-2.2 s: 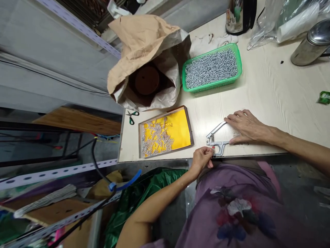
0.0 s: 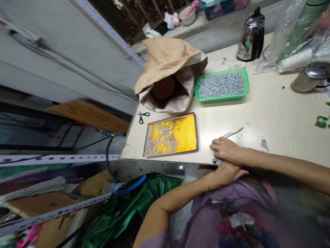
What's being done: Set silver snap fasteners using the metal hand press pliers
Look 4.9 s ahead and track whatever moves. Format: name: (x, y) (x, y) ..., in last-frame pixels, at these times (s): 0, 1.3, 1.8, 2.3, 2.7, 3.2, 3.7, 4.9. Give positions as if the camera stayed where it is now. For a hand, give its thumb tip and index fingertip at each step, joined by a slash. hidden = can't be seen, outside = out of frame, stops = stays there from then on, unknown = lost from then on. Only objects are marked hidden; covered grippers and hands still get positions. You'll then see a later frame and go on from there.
metal hand press pliers: (226, 140) (222, 150) (222, 148) (222, 149) (222, 150) (223, 150) (231, 148) (220, 147)
left hand: (248, 174)/(249, 168) (176, 126)/(178, 126) (215, 151)/(213, 151) (218, 155)/(215, 158) (217, 157)/(215, 160) (218, 157)/(214, 161) (230, 156)/(233, 142) (239, 163)/(242, 155)
right hand: (218, 154)/(220, 155) (226, 132)/(222, 132) (228, 152)/(229, 152) (236, 154)/(236, 158) (235, 155)/(234, 155) (232, 155)/(230, 138) (235, 154)/(232, 143) (236, 134)/(237, 134)

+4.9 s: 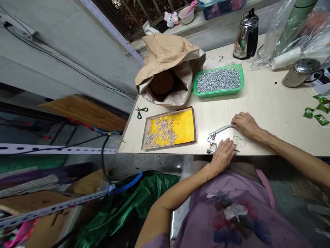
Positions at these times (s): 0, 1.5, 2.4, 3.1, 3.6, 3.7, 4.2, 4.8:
metal hand press pliers: (217, 138) (218, 141) (218, 140) (219, 141) (230, 139) (230, 140) (220, 133) (220, 129)
left hand: (234, 152)/(237, 145) (208, 141)/(206, 144) (212, 149)/(210, 150) (214, 145)/(212, 145) (228, 145)/(229, 136) (229, 142)/(228, 139) (232, 146)/(234, 137) (218, 161)/(222, 158)
right hand: (232, 125)/(232, 126) (231, 147)/(229, 146) (232, 145)/(231, 145) (230, 142)/(224, 133) (232, 142)/(231, 135) (233, 139)/(231, 138) (234, 128)/(233, 126) (209, 145)/(213, 146)

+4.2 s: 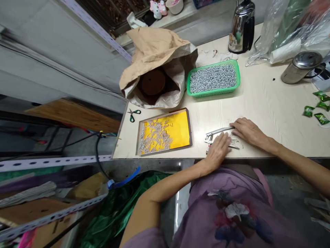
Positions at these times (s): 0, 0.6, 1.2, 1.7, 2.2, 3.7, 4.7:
metal hand press pliers: (217, 136) (216, 132) (211, 139) (214, 141) (215, 140) (224, 139) (213, 141)
left hand: (230, 149)/(231, 140) (215, 166)/(219, 162) (166, 124)/(169, 127) (209, 146)/(207, 149) (210, 146)/(207, 150) (223, 146)/(223, 135) (231, 153)/(232, 142)
right hand: (231, 129)/(230, 127) (206, 148)/(209, 149) (214, 66)/(209, 63) (229, 145)/(228, 147) (231, 144)/(230, 149) (228, 145)/(228, 135) (230, 131)/(229, 130)

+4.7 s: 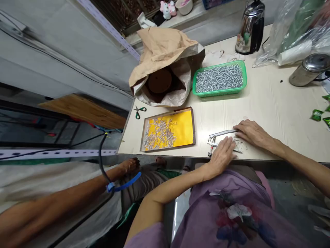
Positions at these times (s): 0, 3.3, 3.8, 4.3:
metal hand press pliers: (217, 141) hidden hidden (202, 155)
left hand: (235, 154)/(237, 143) (168, 123)/(172, 120) unknown
right hand: (235, 132)/(234, 131) (163, 127)/(167, 123) unknown

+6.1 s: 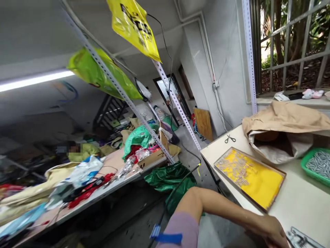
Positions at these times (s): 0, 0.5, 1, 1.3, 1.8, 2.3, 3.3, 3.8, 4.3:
metal hand press pliers: hidden (301, 240) outside outside (308, 245) (314, 242) (318, 246) outside outside
left hand: outside outside outside outside outside outside (249, 165)/(250, 170) (291, 240)/(291, 244) (286, 239)/(287, 245)

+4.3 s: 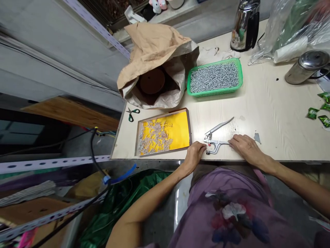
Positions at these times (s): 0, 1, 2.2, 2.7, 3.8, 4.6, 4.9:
metal hand press pliers: (214, 140) (215, 140) (227, 136) (227, 137) (209, 144) (215, 140) (214, 143)
left hand: (204, 146)/(206, 148) (208, 147)/(208, 151) (225, 142)/(227, 131) (225, 141)/(226, 135) (162, 129)/(165, 131) (177, 132)/(176, 133) (214, 150)/(209, 151)
right hand: (232, 142)/(231, 145) (231, 144)/(230, 144) (230, 142)/(230, 132) (230, 140)/(230, 135) (203, 131)/(201, 133) (231, 134)/(226, 132) (223, 149)/(215, 144)

